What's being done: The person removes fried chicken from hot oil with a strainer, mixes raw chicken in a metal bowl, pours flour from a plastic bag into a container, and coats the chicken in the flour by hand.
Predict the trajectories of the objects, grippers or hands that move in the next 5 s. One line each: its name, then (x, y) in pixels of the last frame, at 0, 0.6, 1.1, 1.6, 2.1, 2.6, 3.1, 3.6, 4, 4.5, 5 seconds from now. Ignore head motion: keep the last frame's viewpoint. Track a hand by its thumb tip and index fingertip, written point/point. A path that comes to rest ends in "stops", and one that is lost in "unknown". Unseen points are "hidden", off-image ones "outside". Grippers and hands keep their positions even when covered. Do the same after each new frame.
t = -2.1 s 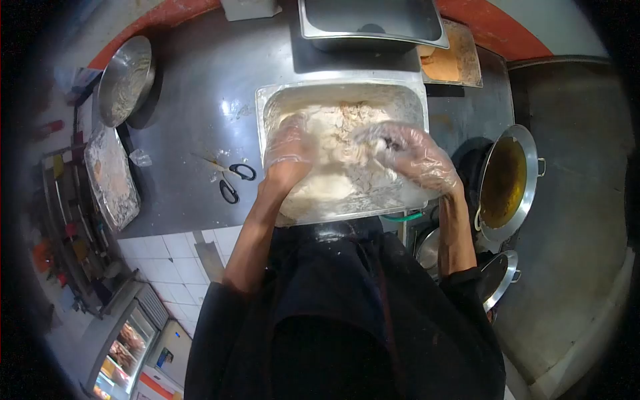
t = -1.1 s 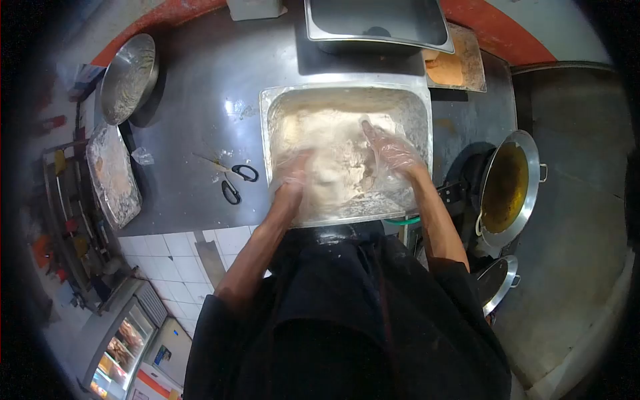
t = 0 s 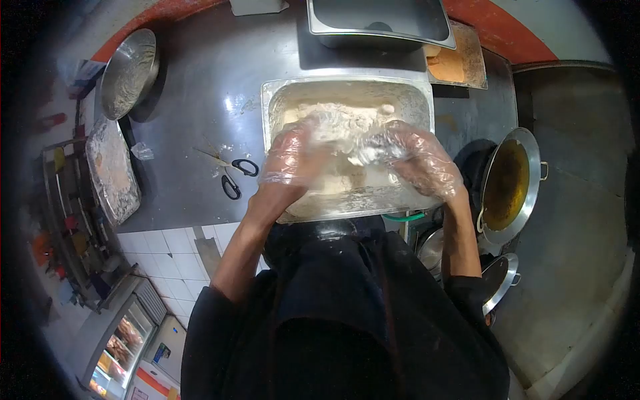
flour-coated chicken pieces: (346, 135) (362, 132) (357, 132) (342, 149) (339, 164) (335, 163) (343, 160) (337, 147) (345, 141) (369, 134) (363, 133)
left hand: (325, 150)/(315, 124) (328, 167)/(334, 139) (322, 129)/(318, 117) (310, 129)/(308, 119) (323, 145)/(323, 148) (325, 137)/(331, 142) (337, 142)/(333, 134) (311, 141)/(322, 142) (351, 145)/(338, 137) (340, 156)/(335, 109) (346, 168)/(345, 138)
right hand: (392, 164)/(387, 128) (419, 157)/(412, 129) (388, 195)/(378, 157) (352, 122)/(354, 123) (346, 168)/(352, 147) (352, 159)/(346, 136) (348, 151)/(344, 147) (365, 149)/(361, 138) (351, 164)/(368, 131) (409, 161)/(412, 124) (393, 135)/(406, 112)

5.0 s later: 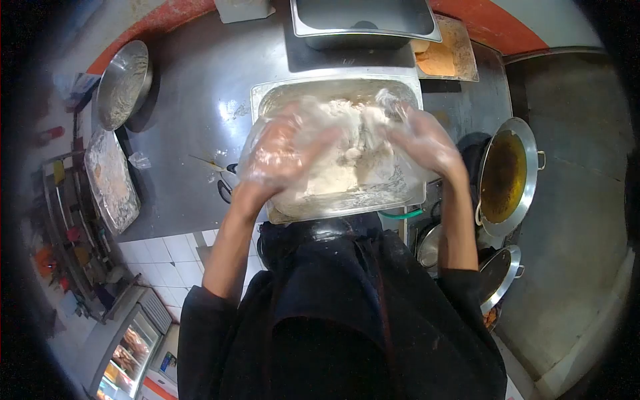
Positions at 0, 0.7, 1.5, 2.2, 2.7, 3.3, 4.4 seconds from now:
flour-coated chicken pieces: (350, 130) (342, 124) (340, 132) (337, 138) (348, 140) (347, 125) (328, 125)
left hand: (334, 165)/(332, 136) (323, 138)/(314, 106) (331, 178)/(321, 173) (332, 128)/(326, 128) (339, 154)/(330, 132) (319, 152)/(305, 123) (316, 116)/(309, 111)
right hand: (380, 130)/(393, 107) (380, 145)/(373, 114) (356, 155)/(372, 154) (330, 143)/(364, 113) (381, 162)/(371, 132) (396, 161)/(389, 123) (331, 123)/(339, 117)

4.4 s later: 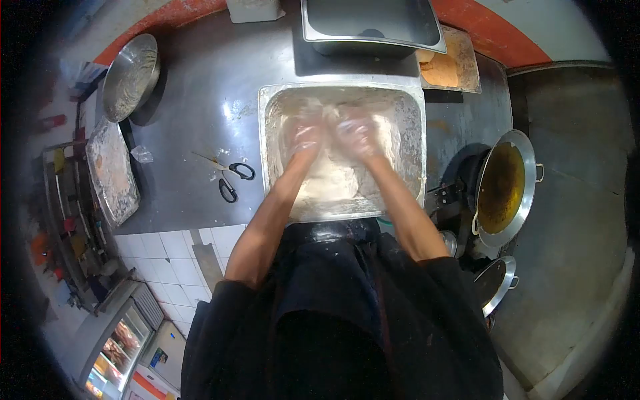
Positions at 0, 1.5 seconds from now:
flour-coated chicken pieces: (331, 130) (344, 163)
left hand: (320, 121)/(313, 115) (329, 184)/(325, 147)
right hand: (334, 127)/(342, 122) (375, 166)/(371, 158)

